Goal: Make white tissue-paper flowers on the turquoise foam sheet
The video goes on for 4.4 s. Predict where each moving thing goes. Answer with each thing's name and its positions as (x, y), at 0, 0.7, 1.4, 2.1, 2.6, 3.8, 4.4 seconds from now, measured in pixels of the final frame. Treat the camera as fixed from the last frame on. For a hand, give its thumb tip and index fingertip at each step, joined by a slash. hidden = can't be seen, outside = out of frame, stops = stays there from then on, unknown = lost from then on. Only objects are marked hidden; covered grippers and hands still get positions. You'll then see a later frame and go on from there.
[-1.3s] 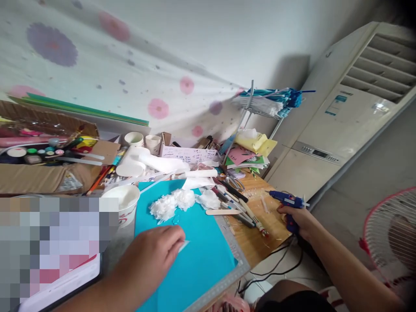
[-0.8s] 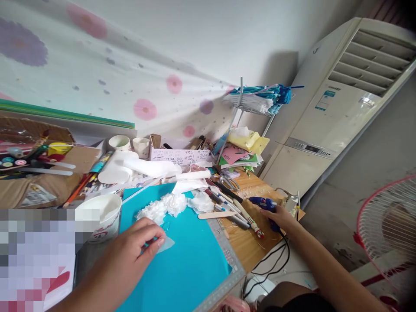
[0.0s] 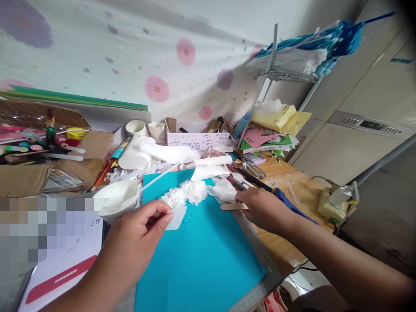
wooden craft stick: (235, 206) (234, 163) (218, 179) (207, 184) (211, 179) (235, 177) (235, 182)
small white tissue square: (176, 218) hidden hidden (192, 209) (191, 207) (194, 210) (194, 210)
left hand: (174, 215)/(170, 218) (187, 196)/(189, 200) (188, 204)/(188, 209) (187, 204)/(185, 209) (186, 204)/(184, 208) (182, 205)/(182, 208) (187, 203)/(186, 184)
right hand: (243, 209)/(237, 209) (228, 163)/(228, 165) (215, 178)/(215, 182) (204, 181)/(205, 186) (210, 176)/(209, 179) (228, 186)/(229, 190) (223, 187)/(231, 195)

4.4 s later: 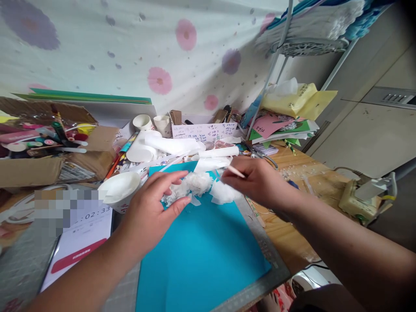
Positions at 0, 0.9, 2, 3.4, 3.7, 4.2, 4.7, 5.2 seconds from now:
wooden craft stick: (237, 172) (203, 177) (206, 176) (201, 177) (196, 194) (194, 183) (194, 184) (212, 168)
small white tissue square: (220, 187) (185, 193) (188, 196) (188, 192) (185, 199) (189, 198) stops
left hand: (186, 194)/(186, 175) (175, 195)/(174, 204) (181, 204)/(177, 211) (179, 194)/(181, 199) (174, 195)/(176, 201) (176, 203)/(178, 211) (178, 204)/(180, 211) (182, 203)/(183, 209)
right hand: (224, 178)/(233, 186) (190, 170)/(195, 183) (192, 174)/(200, 185) (194, 193)/(194, 193) (203, 208)/(203, 206) (201, 192)/(199, 196) (202, 196)/(201, 200) (197, 160)/(198, 177)

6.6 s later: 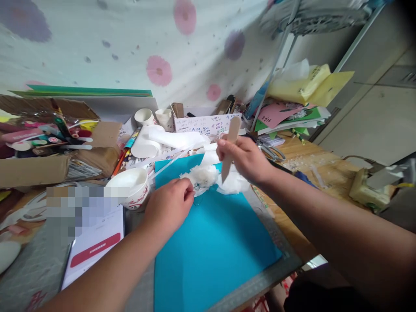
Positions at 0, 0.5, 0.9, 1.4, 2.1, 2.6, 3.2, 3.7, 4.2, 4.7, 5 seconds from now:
wooden craft stick: (230, 149) (223, 177) (230, 167) (220, 181) (242, 160) (229, 182) (245, 214) (226, 247) (263, 235) (221, 180) (227, 177)
small white tissue square: hidden hidden hidden hidden (227, 175) (213, 209) (195, 208) (200, 206) stops
small white tissue square: hidden hidden hidden hidden hidden hidden hidden hidden hidden (223, 189) (216, 197)
left hand: (189, 193)/(191, 195) (189, 192)/(192, 196) (189, 197)/(198, 198) (189, 195)/(194, 196) (190, 194)/(192, 197) (206, 202)/(204, 208) (185, 205)/(189, 210) (191, 203)/(193, 209) (187, 207)/(190, 211) (188, 197)/(189, 202) (203, 200)/(204, 189)
right hand: (217, 141)/(220, 160) (220, 189)/(228, 185) (231, 173)/(233, 178) (228, 183)/(230, 185) (231, 175)/(234, 179) (222, 204)/(226, 204) (224, 220)/(216, 219) (215, 237)/(206, 228) (233, 220)/(228, 218) (229, 184)/(232, 186) (221, 192)/(224, 196)

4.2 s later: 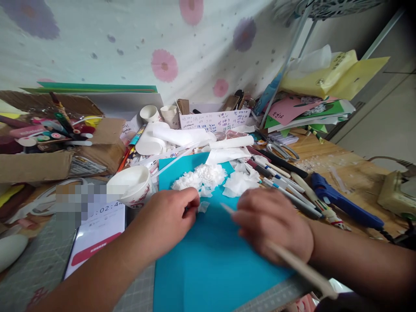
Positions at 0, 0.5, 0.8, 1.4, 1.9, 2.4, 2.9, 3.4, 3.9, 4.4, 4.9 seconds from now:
wooden craft stick: (276, 249) (227, 180) (234, 178) (217, 193) (215, 190) (211, 194) (210, 193) (246, 168) (249, 194) (239, 242) (249, 212)
small white tissue square: hidden (230, 191) (222, 199) (220, 208) (217, 202) (214, 205) (214, 205) (214, 202) (212, 203) (208, 198) (209, 203)
left hand: (190, 208)/(193, 213) (191, 198)/(191, 203) (207, 202)/(208, 189) (196, 204)/(199, 214) (196, 200)/(194, 205) (199, 205)/(198, 200) (201, 204)/(200, 199) (199, 202)/(200, 208) (196, 203)/(198, 209) (194, 204)/(197, 208) (198, 199)/(205, 202)
right hand: (240, 228)/(234, 225) (235, 185)/(239, 187) (227, 195)/(230, 198) (223, 201)/(228, 205) (220, 195)/(227, 199) (220, 196)/(223, 200) (215, 197)/(221, 202) (227, 170)/(227, 186) (226, 201)/(225, 204) (220, 226)/(214, 223) (227, 211)/(221, 210)

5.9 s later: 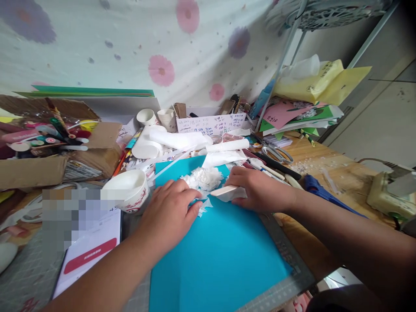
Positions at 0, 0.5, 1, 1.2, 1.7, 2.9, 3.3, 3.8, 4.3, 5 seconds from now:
wooden craft stick: (225, 191) (225, 174) (223, 176) (217, 203) (209, 189) (226, 177) (230, 173) (240, 187) (231, 184) (204, 233)
small white tissue square: (228, 195) (222, 196) (224, 195) (217, 198) (198, 204) (207, 201) (205, 203) (205, 203) (205, 203) hidden
small white tissue square: hidden hidden hidden hidden hidden hidden hidden hidden (233, 193) (199, 199)
left hand: (197, 201)/(201, 197) (199, 208)/(200, 199) (199, 208)/(201, 199) (199, 209)/(201, 199) (200, 211)/(200, 203) (199, 211)/(201, 198) (200, 211)/(203, 197) (190, 202)/(199, 205) (185, 198)/(198, 200) (195, 191)/(198, 190)
right hand: (235, 202)/(228, 196) (223, 186)/(222, 190) (224, 188)/(224, 187) (232, 202)/(229, 204) (210, 197)/(211, 203) (211, 182)/(213, 190) (215, 177)/(216, 184) (240, 190)/(238, 190) (240, 185)/(236, 187) (207, 204)/(206, 207)

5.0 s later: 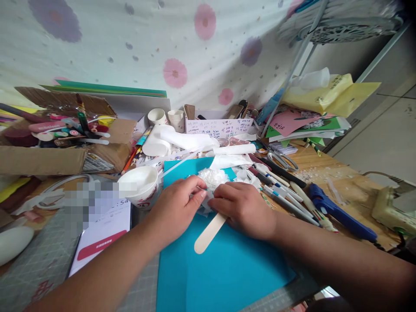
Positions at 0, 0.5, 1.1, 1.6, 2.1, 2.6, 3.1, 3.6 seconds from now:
wooden craft stick: (211, 232) (250, 167) (235, 194) (265, 176) (244, 201) (228, 189) (236, 154) (216, 172)
small white tissue square: hidden hidden hidden hidden (239, 190) (214, 178) (209, 201) (209, 204)
left hand: (204, 190)/(206, 190) (200, 198)/(203, 197) (197, 199)/(204, 199) (198, 209)/(207, 212) (196, 196)/(198, 202) (197, 191)/(205, 178) (194, 196)/(196, 203) (194, 200)/(198, 206)
right hand: (215, 204)/(213, 207) (235, 167)/(225, 185) (214, 202)/(211, 204) (244, 178)/(235, 183) (251, 209)/(250, 206) (225, 189)/(224, 193) (225, 153)/(219, 172) (201, 180)/(207, 194)

